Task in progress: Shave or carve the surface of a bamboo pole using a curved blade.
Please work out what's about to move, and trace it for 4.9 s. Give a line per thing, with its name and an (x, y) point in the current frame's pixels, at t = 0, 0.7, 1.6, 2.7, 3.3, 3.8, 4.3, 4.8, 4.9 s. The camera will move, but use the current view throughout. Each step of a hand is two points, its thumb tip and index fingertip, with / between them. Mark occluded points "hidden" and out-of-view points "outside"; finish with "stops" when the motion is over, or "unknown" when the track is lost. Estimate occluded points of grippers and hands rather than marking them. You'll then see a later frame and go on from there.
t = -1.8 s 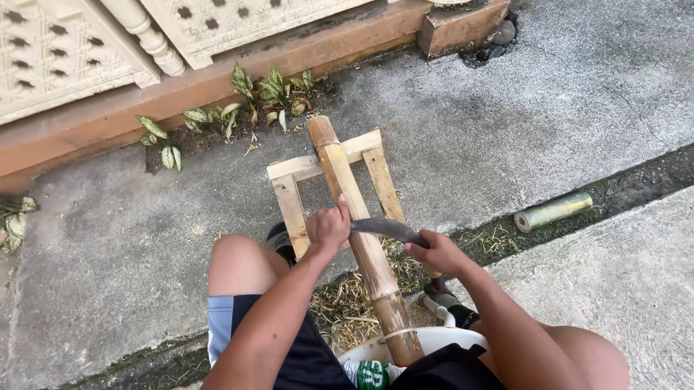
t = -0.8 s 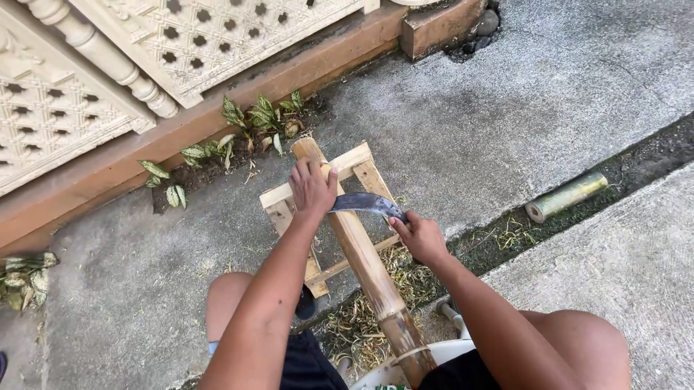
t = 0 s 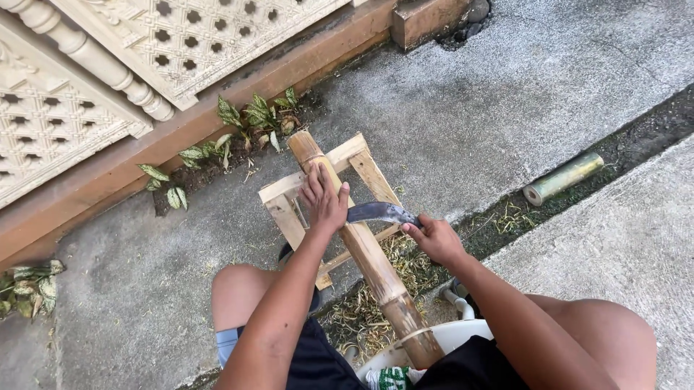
curved metal blade with dark handle: (389, 212) (411, 237) (379, 211) (373, 200) (374, 203) (381, 215) (397, 232) (423, 255) (428, 261)
left hand: (347, 182)/(319, 162) (356, 212)/(324, 196) (335, 179)/(314, 160) (330, 164)/(310, 147) (331, 170)/(308, 152) (334, 180)/(307, 164) (347, 198)/(320, 182) (371, 226)/(340, 210) (377, 233)/(345, 216)
right hand: (402, 227)/(418, 237) (429, 248)/(442, 258) (393, 224)/(402, 232) (385, 215)/(393, 227) (388, 220)/(397, 232) (394, 229)/(403, 240) (411, 246)/(420, 254) (439, 269)/(442, 275) (446, 275)/(449, 282)

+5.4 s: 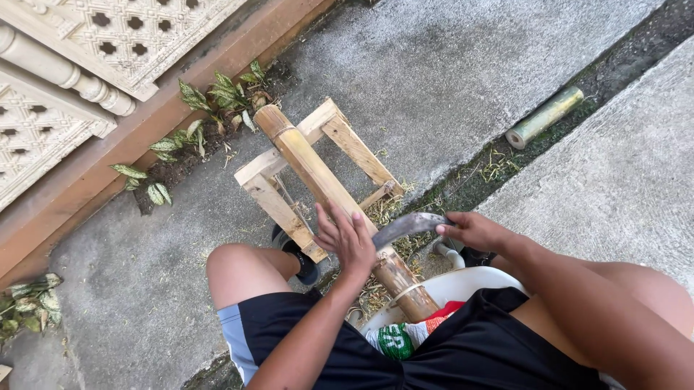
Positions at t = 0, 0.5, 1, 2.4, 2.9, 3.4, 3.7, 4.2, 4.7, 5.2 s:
curved metal blade with dark handle: (418, 222) (388, 208) (417, 227) (415, 224) (396, 207) (414, 221) (402, 212) (396, 206) (411, 218) (417, 227)
left hand: (355, 213)/(326, 200) (330, 191)/(304, 177) (359, 223)/(329, 210) (360, 221)/(329, 210) (339, 192)/(312, 180) (362, 211)/(329, 199) (349, 202)/(317, 188) (346, 193)/(315, 179) (361, 210)/(330, 197) (363, 217)/(332, 203)
right hand: (437, 230)/(442, 236) (406, 219)/(417, 224) (437, 233)/(448, 237) (436, 229)/(452, 233) (417, 216)/(433, 223) (433, 227)/(442, 233) (422, 222)/(434, 227) (415, 214)/(430, 220) (432, 225)/(444, 230) (437, 234)/(449, 240)

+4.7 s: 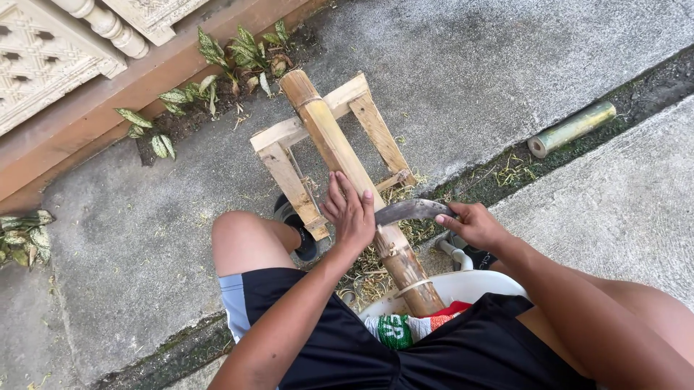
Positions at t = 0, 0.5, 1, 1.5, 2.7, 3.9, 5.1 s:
curved metal blade with dark handle: (418, 208) (422, 218) (415, 202) (434, 227) (332, 103) (340, 103) (364, 141)
left hand: (369, 193)/(338, 174) (370, 200)/(339, 181) (369, 178)/(337, 159) (386, 213)/(352, 193) (282, 77)/(275, 74) (298, 87)/(271, 83) (310, 123)/(285, 117)
right hand: (438, 219)/(447, 226) (441, 228)/(451, 236) (434, 215)/(443, 224) (455, 237)/(460, 243) (347, 115)/(368, 124) (354, 113)/(376, 122) (379, 152)/(404, 159)

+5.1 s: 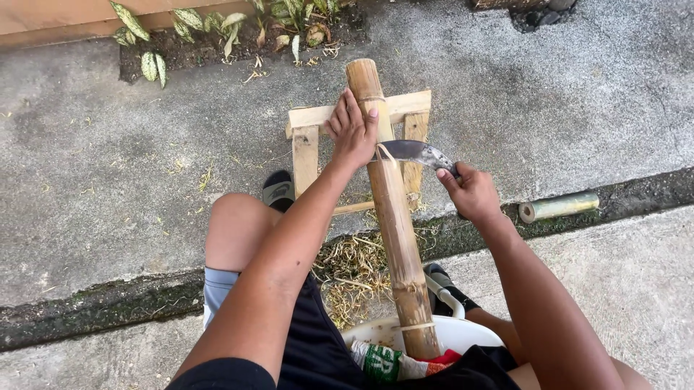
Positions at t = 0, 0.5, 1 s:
curved metal blade with dark handle: (423, 153) (426, 167) (432, 196)
left hand: (374, 109)/(345, 90) (376, 125)/(349, 104) (380, 152)/(354, 132)
right hand: (438, 172)/(455, 186) (441, 187)/(459, 203) (448, 214)/(464, 228)

